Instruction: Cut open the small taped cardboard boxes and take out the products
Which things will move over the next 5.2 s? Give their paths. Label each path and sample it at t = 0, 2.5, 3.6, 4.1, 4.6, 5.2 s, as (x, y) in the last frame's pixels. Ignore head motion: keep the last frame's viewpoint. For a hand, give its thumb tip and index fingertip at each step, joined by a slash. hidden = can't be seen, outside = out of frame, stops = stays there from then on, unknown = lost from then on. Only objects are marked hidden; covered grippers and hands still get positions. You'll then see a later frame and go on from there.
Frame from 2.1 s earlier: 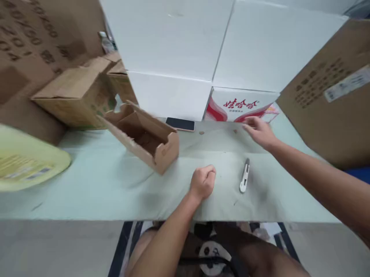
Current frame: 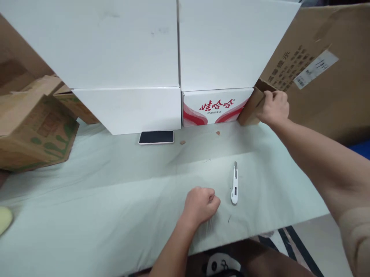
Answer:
small plain cardboard box: (254, 105) (263, 107) stops
cardboard box with green print: (34, 129) (207, 179) (218, 185) (216, 186) (213, 187) (199, 199)
white utility knife: (235, 184) (257, 179) outside outside (328, 210) (264, 178)
left hand: (212, 200)/(207, 206) (156, 224)/(148, 180) (168, 233)/(166, 198) (169, 237)/(166, 199) (162, 237)/(155, 191) (158, 207)/(145, 190)
right hand: (255, 113)/(263, 96) (248, 194)/(251, 184) outside (225, 259)/(216, 259) (301, 197)/(290, 190) (289, 205)/(268, 209)

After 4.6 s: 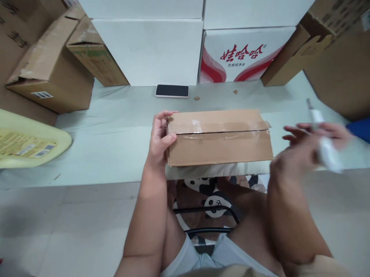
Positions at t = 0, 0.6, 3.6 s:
cardboard box with green print: (219, 138) (204, 144) (109, 112)
white utility knife: (323, 138) (250, 121) (250, 121)
left hand: (178, 137)/(171, 115) (174, 122)/(163, 115) (216, 130)/(218, 138)
right hand: (301, 130)/(293, 128) (287, 131)/(266, 140) (253, 147)/(259, 120)

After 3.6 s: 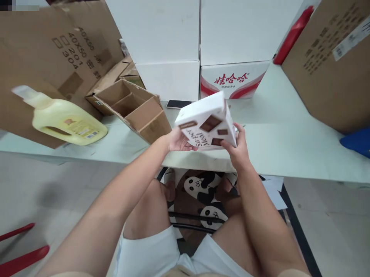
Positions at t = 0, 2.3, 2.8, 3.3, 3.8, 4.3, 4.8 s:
cardboard box with green print: (134, 112) (134, 112) (134, 112) (133, 115) (135, 101) (312, 120) (290, 87)
white Super Meal product box: (206, 123) hidden (262, 86) stops
left hand: (194, 126)/(199, 134) (197, 152)/(197, 141) (200, 151)/(199, 141) (200, 153)/(200, 143) (199, 152)/(200, 144) stops

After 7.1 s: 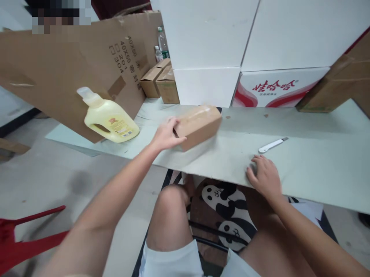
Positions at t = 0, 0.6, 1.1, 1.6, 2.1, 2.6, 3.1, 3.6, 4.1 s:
small cardboard box with white label: (198, 127) (231, 145) (229, 148) (229, 148) (235, 152) (235, 152) (231, 153) (231, 151) (234, 152)
white utility knife: (272, 145) (272, 145) (276, 148) (337, 137) (335, 156) (300, 153) (311, 151) (341, 163) (319, 159)
left hand: (185, 139)/(179, 125) (211, 139)/(208, 139) (208, 136)/(209, 139) (209, 137)/(209, 137) (213, 142)/(214, 142) (216, 142)/(214, 141) stops
right hand: (248, 167)/(249, 162) (269, 154)/(272, 149) (268, 153)/(269, 151) (344, 137)/(334, 135) (337, 150)/(334, 156) (280, 146)/(298, 142) (291, 144)/(305, 138) (323, 154)/(335, 153) (294, 154)/(304, 155)

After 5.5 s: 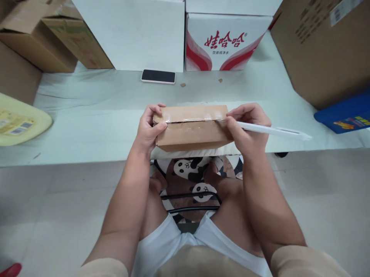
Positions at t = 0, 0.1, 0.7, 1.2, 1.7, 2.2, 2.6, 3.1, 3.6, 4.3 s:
small cardboard box with white label: (193, 127) (194, 128) (197, 130) (192, 132) (191, 131) (191, 132) (195, 131) (193, 130) (183, 132) (120, 75)
white utility knife: (267, 130) (271, 122) (272, 120) (270, 120) (265, 123) (240, 127) (226, 120) stops
white Super Meal product box: hidden hidden hidden hidden hidden (195, 117) (195, 117) (195, 117) (220, 126) hidden
left hand: (170, 125)/(158, 116) (170, 125)/(158, 116) (170, 125)/(157, 119) (168, 125)/(157, 119) (167, 124)/(156, 118) (155, 115)/(157, 109) (159, 115)/(159, 118) (130, 106)/(147, 111) (213, 137)/(233, 127) unknown
right hand: (225, 118)/(231, 117) (226, 115)/(231, 115) (232, 114)/(238, 118) (233, 120)/(233, 126) (227, 121)/(235, 124) (234, 121)/(238, 120) (244, 119)/(227, 123) (255, 133)/(233, 132) (249, 132)/(236, 125) (212, 123)/(226, 102)

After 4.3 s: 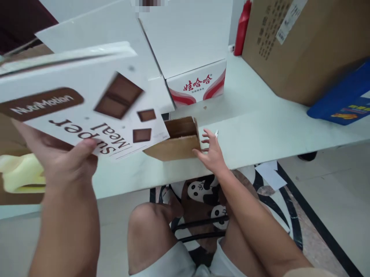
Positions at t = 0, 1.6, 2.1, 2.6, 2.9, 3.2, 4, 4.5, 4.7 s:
small cardboard box with white label: (176, 140) (176, 140) (176, 140) (176, 140) (176, 140) (117, 138) (196, 94) (233, 73) (226, 69)
white Super Meal product box: hidden (239, 105) (251, 92) (234, 74) (228, 77) (228, 77) (228, 77) hidden hidden
right hand: (193, 149)/(201, 130) (245, 112)/(252, 101) (250, 105)/(256, 94) (231, 93)/(233, 81) (227, 103)/(223, 91) (143, 116)/(153, 121) unknown

